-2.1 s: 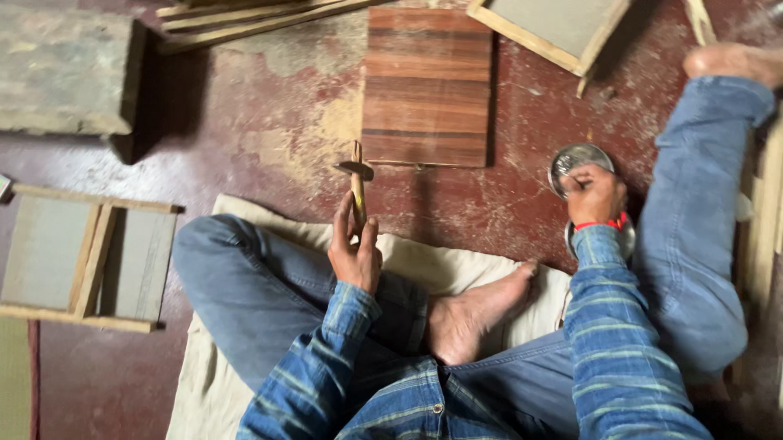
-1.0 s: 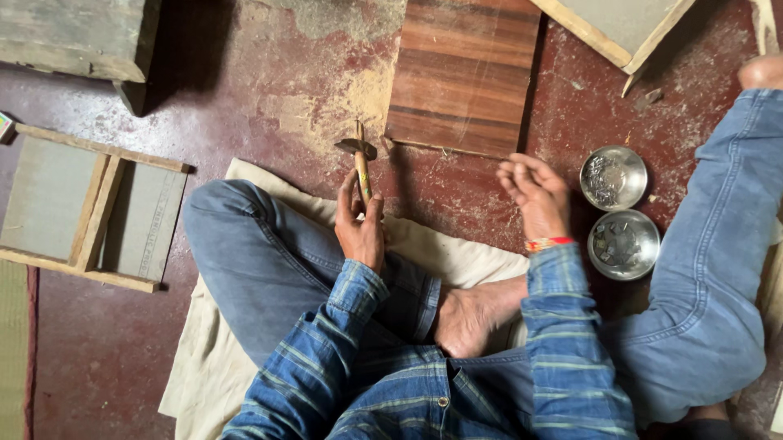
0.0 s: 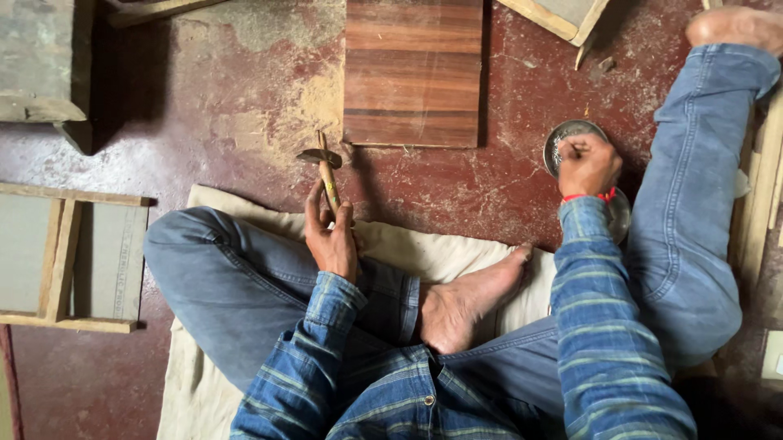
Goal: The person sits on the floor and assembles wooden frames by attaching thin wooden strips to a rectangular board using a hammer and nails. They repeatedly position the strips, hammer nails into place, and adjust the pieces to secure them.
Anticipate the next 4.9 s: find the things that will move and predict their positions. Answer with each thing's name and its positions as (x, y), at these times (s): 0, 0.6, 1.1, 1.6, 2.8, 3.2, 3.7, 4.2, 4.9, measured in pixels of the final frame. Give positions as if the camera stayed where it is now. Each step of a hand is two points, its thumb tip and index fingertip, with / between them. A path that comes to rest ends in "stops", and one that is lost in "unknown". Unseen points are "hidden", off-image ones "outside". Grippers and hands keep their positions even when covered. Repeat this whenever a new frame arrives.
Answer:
wooden-handled hammer: (328, 181) (333, 184) (333, 185) (330, 182) (402, 148) (404, 144) (406, 133) (421, 135) (417, 139)
left hand: (346, 204)/(322, 181) (352, 208)/(329, 184) (351, 209)/(327, 184) (350, 206)/(326, 180) (406, 184)/(394, 143) (403, 184)/(393, 139) (403, 185)/(390, 145) (412, 190)/(407, 162) (407, 193)/(400, 160)
right hand: (566, 144)/(570, 141) (587, 154)/(596, 152) (520, 172)/(524, 155) (452, 151)/(453, 144) (422, 143)/(423, 134) (420, 143)/(424, 133) (419, 143)/(421, 137) (428, 140)/(441, 128) (432, 149)/(448, 134)

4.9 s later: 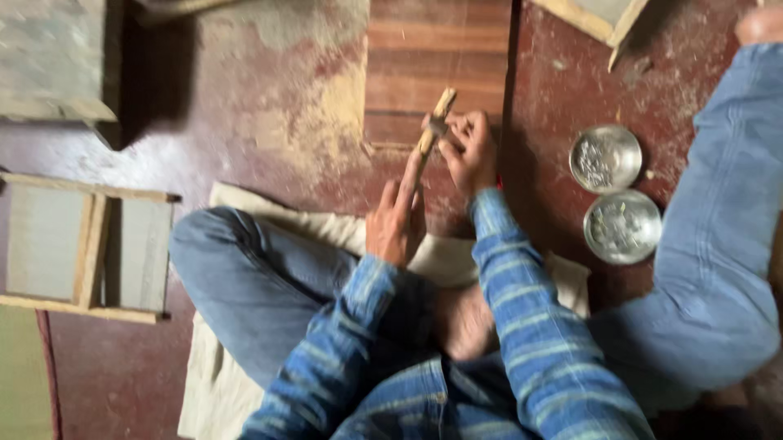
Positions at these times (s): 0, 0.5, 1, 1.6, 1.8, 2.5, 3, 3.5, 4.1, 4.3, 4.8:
wooden-handled hammer: (425, 145) (302, 170) (304, 197) stops
reddish-brown wood-grain board: (437, 70) (437, 70) (432, 80) (490, 253) (497, 222) (469, 112) (458, 112) (446, 121) (437, 142) (431, 144) (456, 128)
short pale wooden strip: hidden hidden hidden (433, 10) (433, 10) (433, 10) outside (376, 55) (410, 401) (454, 247) (416, 226)
left hand: (415, 199)/(408, 166) (327, 177)/(309, 164) (388, 150)/(358, 137) (378, 185)/(366, 182) (375, 187)/(399, 185) (477, 215)/(482, 219) outside (347, 113)/(348, 105) (382, 280)/(369, 268) (393, 280)/(390, 250) (419, 243)/(406, 238)
right hand: (443, 150)/(459, 135) (483, 151)/(497, 131) (480, 157)/(499, 138) (629, 213)/(617, 201) (620, 152)/(605, 143) (524, 189)/(530, 180) (522, 186)/(519, 183) (516, 193)/(521, 184) (527, 193)/(521, 187) (526, 183)/(520, 188) (564, 149)/(556, 151)

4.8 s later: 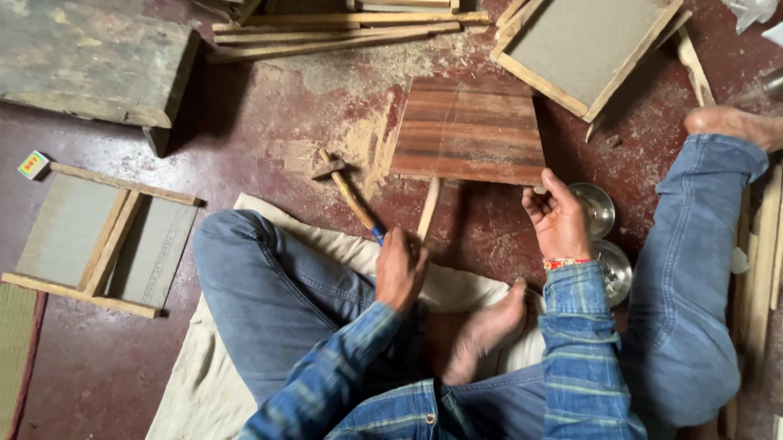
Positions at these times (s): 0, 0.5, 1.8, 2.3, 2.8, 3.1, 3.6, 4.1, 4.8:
reddish-brown wood-grain board: (470, 132) (466, 124) (452, 121) (453, 125) (450, 128) stops
short pale wooden strip: (429, 210) (442, 197) (444, 189) (445, 190) (441, 189) stops
left hand: (423, 246)/(412, 241) (474, 211)/(461, 195) (388, 177)/(382, 165) (386, 178)/(380, 169) (378, 192)/(380, 172) (373, 192)/(380, 175) (377, 189)/(377, 173) (377, 189)/(377, 173) (383, 194)/(380, 175)
right hand: (550, 174)/(543, 177) (546, 171)/(536, 174) (506, 185)/(512, 178) (505, 190)/(510, 181) (496, 200)/(508, 180) (494, 199)/(504, 178) (483, 210)/(502, 182) stops

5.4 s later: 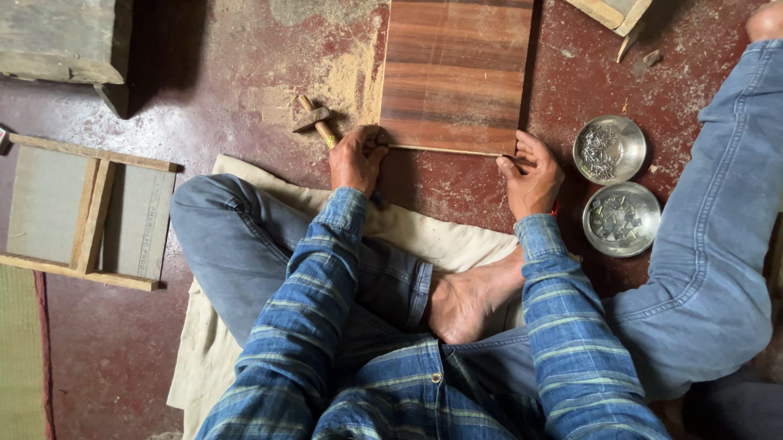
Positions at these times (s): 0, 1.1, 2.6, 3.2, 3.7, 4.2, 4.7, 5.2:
left hand: (383, 148)/(376, 131) (383, 145)/(375, 132) (383, 145)/(375, 133) (383, 146)/(376, 134) (385, 147)/(377, 134) (385, 146)/(376, 133) (385, 147)/(377, 133) (345, 162)/(330, 148)
right hand: (499, 162)/(520, 132) (498, 160)/(520, 132) (498, 160)/(520, 131) (498, 160)/(519, 132) (498, 160)/(519, 132) (500, 162)/(520, 133) (502, 164)/(519, 134) (585, 157)/(597, 155)

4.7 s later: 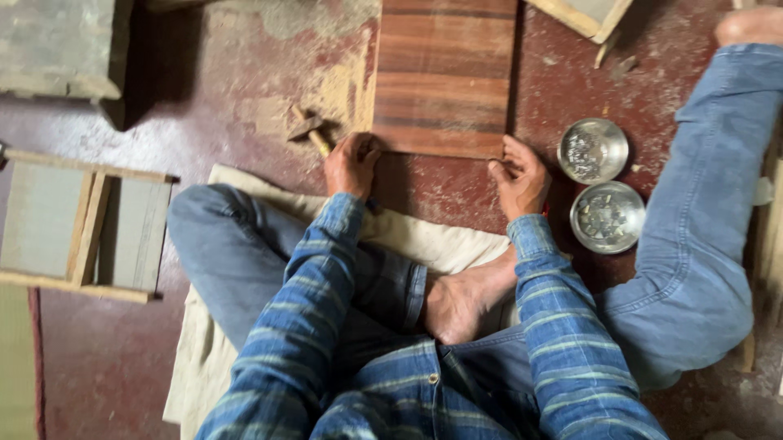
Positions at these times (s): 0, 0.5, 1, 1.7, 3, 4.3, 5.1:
wooden-handled hammer: (319, 143) (322, 151) (322, 151) (329, 151) (379, 161) (391, 156) (393, 151)
left hand: (376, 153)/(367, 139) (337, 169)/(321, 155) (343, 173)/(320, 160) (352, 169)/(323, 164) (382, 202)/(367, 178) (392, 196)/(378, 159) (392, 188)/(380, 146)
right hand: (489, 166)/(505, 138) (568, 158)/(580, 155) (594, 158)/(594, 157) (399, 136)/(398, 129) (399, 153)/(398, 149) (415, 148)/(419, 127) (420, 143)/(422, 123)

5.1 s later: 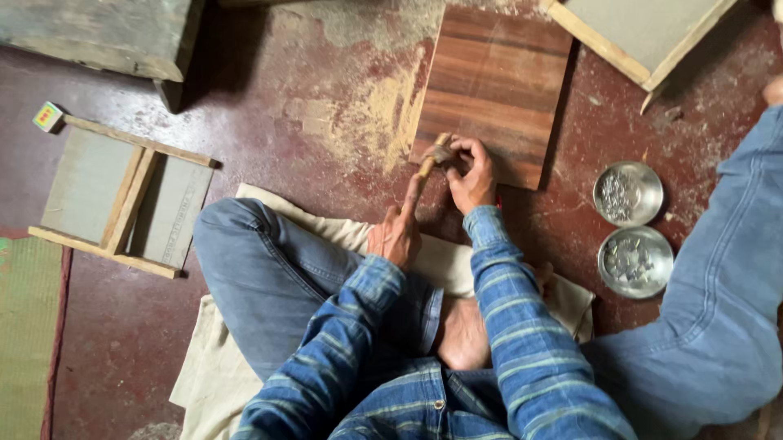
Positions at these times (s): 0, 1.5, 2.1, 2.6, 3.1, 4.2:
wooden-handled hammer: (421, 177) (365, 181) (363, 182) (365, 183) (366, 183) (370, 180)
left hand: (415, 213)/(408, 171) (382, 207)/(352, 180) (380, 207)/(355, 183) (381, 208)/(358, 182) (383, 208)/(361, 184) (386, 205)/(364, 181)
right hand: (448, 166)/(453, 147) (560, 169)/(568, 163) (631, 203)/(639, 202) (635, 205)/(646, 202) (613, 208)/(616, 191) (523, 184)/(531, 184)

